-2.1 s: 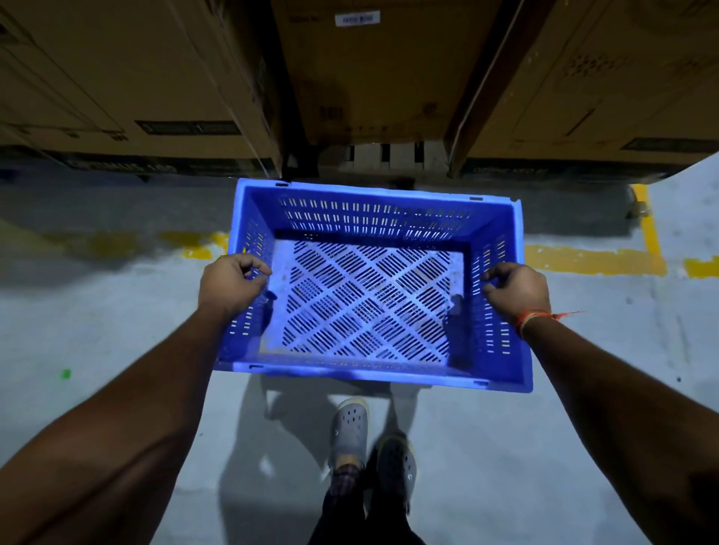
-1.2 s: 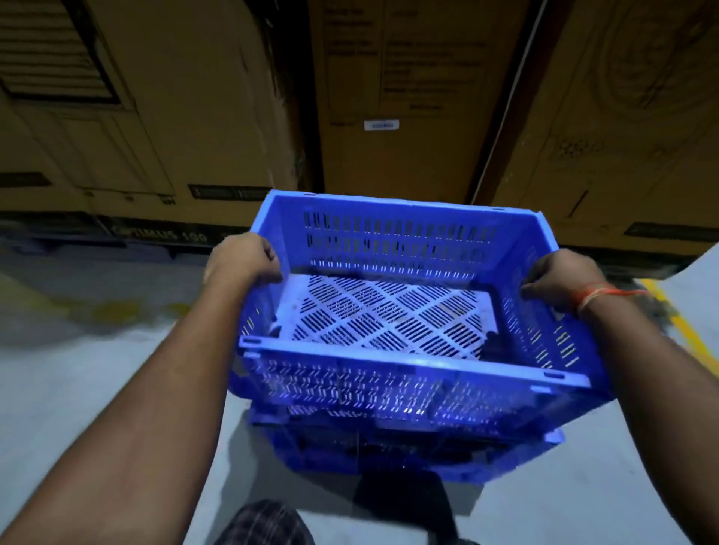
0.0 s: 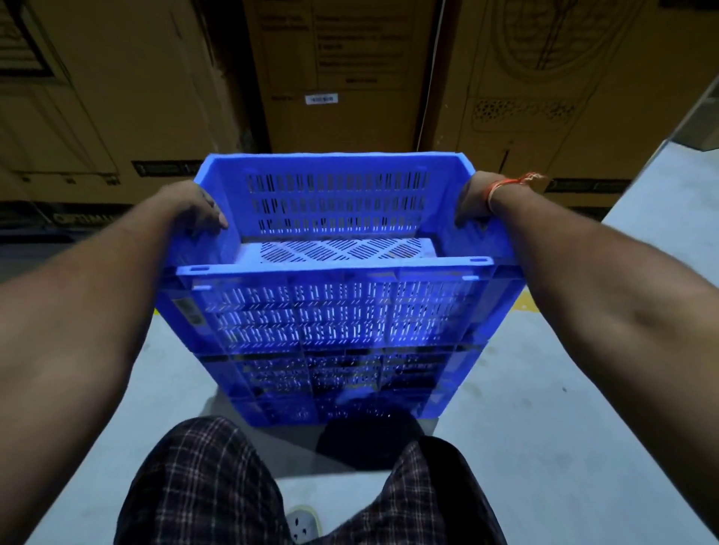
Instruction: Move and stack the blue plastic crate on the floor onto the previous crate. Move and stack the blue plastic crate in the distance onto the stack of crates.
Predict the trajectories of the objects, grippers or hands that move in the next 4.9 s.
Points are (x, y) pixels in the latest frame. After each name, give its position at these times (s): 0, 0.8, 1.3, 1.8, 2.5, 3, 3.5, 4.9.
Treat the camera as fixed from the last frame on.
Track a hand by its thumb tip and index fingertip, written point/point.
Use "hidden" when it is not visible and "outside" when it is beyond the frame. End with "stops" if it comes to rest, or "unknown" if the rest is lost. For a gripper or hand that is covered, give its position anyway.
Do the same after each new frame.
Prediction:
blue crate with lattice bottom: (335, 256) (345, 253) (344, 251) (344, 251) (349, 220) (349, 220) (349, 220) hidden
left hand: (197, 233)/(208, 230) (221, 231)/(218, 224) (220, 231)/(217, 225) (219, 229)/(217, 225) (221, 91)/(221, 91) unknown
right hand: (459, 228)/(467, 221) (452, 224)/(453, 216) (453, 224)/(451, 215) (456, 219)/(453, 213) (489, 105)/(483, 78) unknown

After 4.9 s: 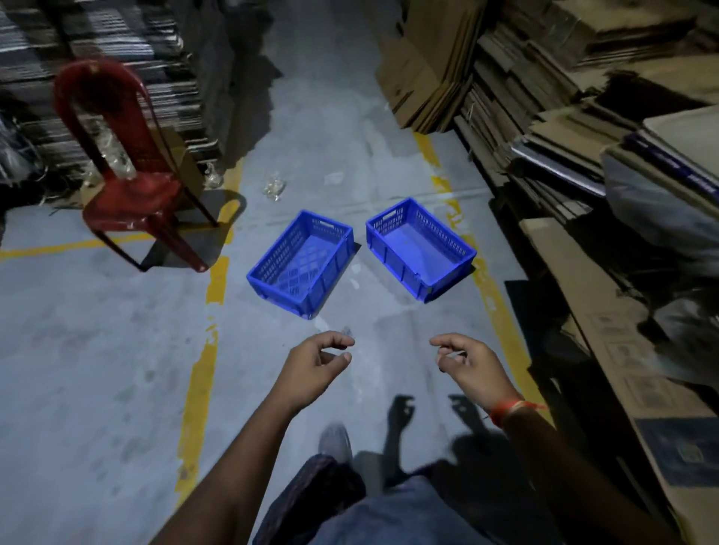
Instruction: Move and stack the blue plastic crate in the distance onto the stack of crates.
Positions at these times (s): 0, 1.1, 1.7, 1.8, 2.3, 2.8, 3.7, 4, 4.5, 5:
blue crate with solid bottom: (419, 249) (419, 249) (419, 249) (418, 250) (413, 239) (421, 200) (442, 316) (451, 405) outside outside
left hand: (348, 357)/(352, 347) (400, 181)/(402, 184) (396, 219)/(398, 217) (392, 220)/(397, 218) (392, 204)/(396, 202) (399, 149)/(405, 147) (473, 233)/(478, 234) (518, 312)/(519, 319) outside outside
right hand: (443, 362)/(431, 349) (440, 226)/(441, 225) (440, 268)/(447, 261) (440, 266)/(446, 261) (447, 253)/(450, 245) (460, 210)/(466, 203) (434, 388)/(443, 384) (403, 497)/(413, 500) outside outside

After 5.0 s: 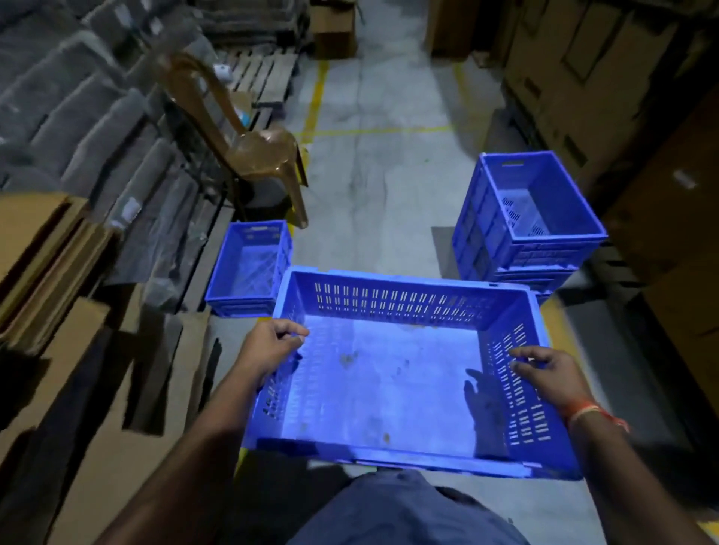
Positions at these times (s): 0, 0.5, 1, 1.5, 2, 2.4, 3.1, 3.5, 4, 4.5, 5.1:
blue crate with solid bottom: (407, 373) (443, 227) (502, 144) (544, 123) (547, 107) (546, 106) (551, 127) (557, 128) (563, 126) stops
left hand: (299, 341)/(305, 338) (366, 201)/(368, 199) (456, 110)/(457, 109) (511, 100)/(513, 97) (538, 95)/(540, 93) (538, 102)/(539, 100) (531, 124)/(544, 124) (534, 123)/(545, 123) (538, 120)/(548, 121) (535, 121)/(544, 121) (537, 123)/(542, 124)
right hand: (513, 368)/(511, 357) (531, 246)/(532, 238) (578, 193)/(579, 189) (596, 181)/(599, 175) (573, 172)/(577, 166) (566, 168)/(570, 164) (569, 186)/(578, 183) (576, 193)/(583, 189) (580, 193)/(585, 192) stops

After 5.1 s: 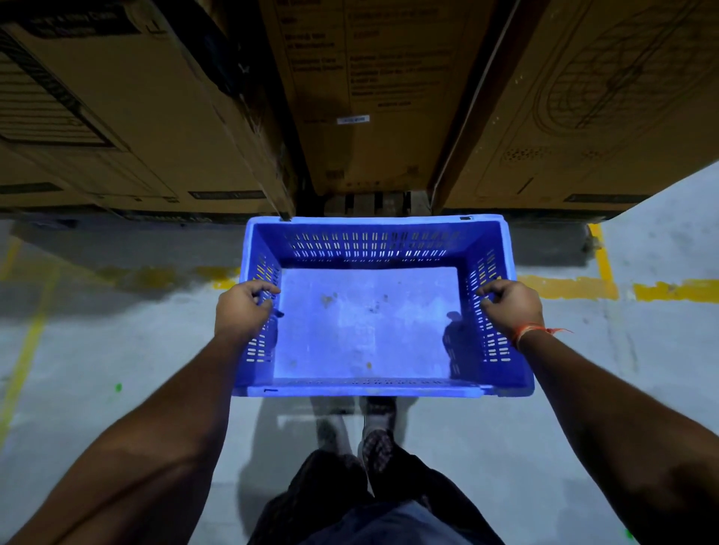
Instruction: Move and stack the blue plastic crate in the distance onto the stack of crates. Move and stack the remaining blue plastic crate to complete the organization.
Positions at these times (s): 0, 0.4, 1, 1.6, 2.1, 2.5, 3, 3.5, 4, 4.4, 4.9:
blue crate with solid bottom: (380, 310) (375, 321) (372, 323) (374, 329) (374, 326) (382, 323) (375, 339) stops
left hand: (267, 303)/(276, 295) (267, 308)/(276, 300) (268, 295)/(274, 288) (270, 304)/(275, 298) (268, 304)/(275, 299) (268, 314)/(275, 303) (340, 302)/(338, 284) (457, 432)/(476, 431) outside outside outside
right hand: (485, 305)/(478, 296) (484, 309)/(482, 300) (483, 294)/(482, 286) (484, 300)/(482, 295) (482, 302)/(482, 296) (484, 305)/(482, 300) (493, 335)/(500, 310) (498, 512)/(508, 491) outside outside outside

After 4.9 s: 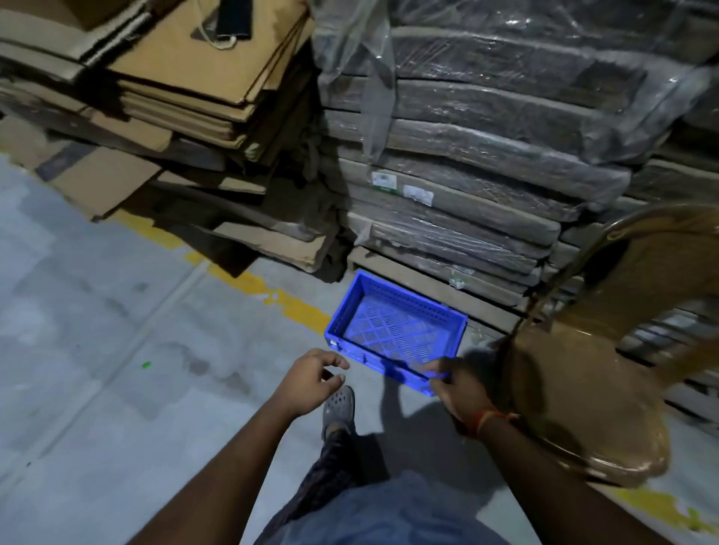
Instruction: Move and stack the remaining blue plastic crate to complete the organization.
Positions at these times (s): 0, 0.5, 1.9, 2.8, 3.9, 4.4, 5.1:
blue crate with lattice bottom: (395, 330) (395, 330) (399, 326) (413, 247) (343, 314) (310, 509) outside
left hand: (341, 378)/(348, 371) (347, 287)/(349, 281) (358, 298)/(359, 295) (321, 206)/(328, 202) (206, 393)/(207, 387) outside outside
right hand: (433, 386)/(423, 378) (437, 327)/(439, 321) (454, 343)/(453, 335) (505, 250)/(503, 243) (396, 220)/(392, 223) (297, 353)/(293, 356) outside

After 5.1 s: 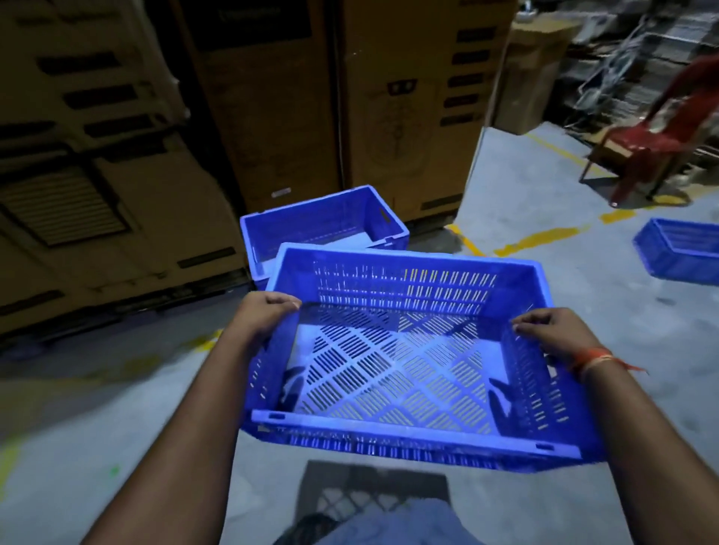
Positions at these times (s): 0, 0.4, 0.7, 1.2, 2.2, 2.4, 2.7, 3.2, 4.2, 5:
blue crate with lattice bottom: (413, 357) (363, 293) (320, 233) (315, 203) (322, 192) (321, 193) (320, 191) (320, 192) (311, 199) (314, 199)
left hand: (294, 306)/(297, 307) (251, 259)/(255, 261) (220, 209)/(222, 213) (232, 193)/(235, 192) (240, 190)/(242, 195) (239, 189)/(242, 194) (240, 190)/(244, 195) (240, 191)/(244, 194) (245, 206)/(243, 202) (247, 206)/(244, 201)
right hand: (520, 330)/(516, 330) (450, 251)/(450, 254) (393, 192)/(395, 196) (376, 168)/(378, 171) (366, 163)/(368, 164) (366, 167)/(368, 168) (367, 167)/(369, 166) (368, 167)/(369, 168) (380, 175)/(375, 173) (383, 170)/(375, 171)

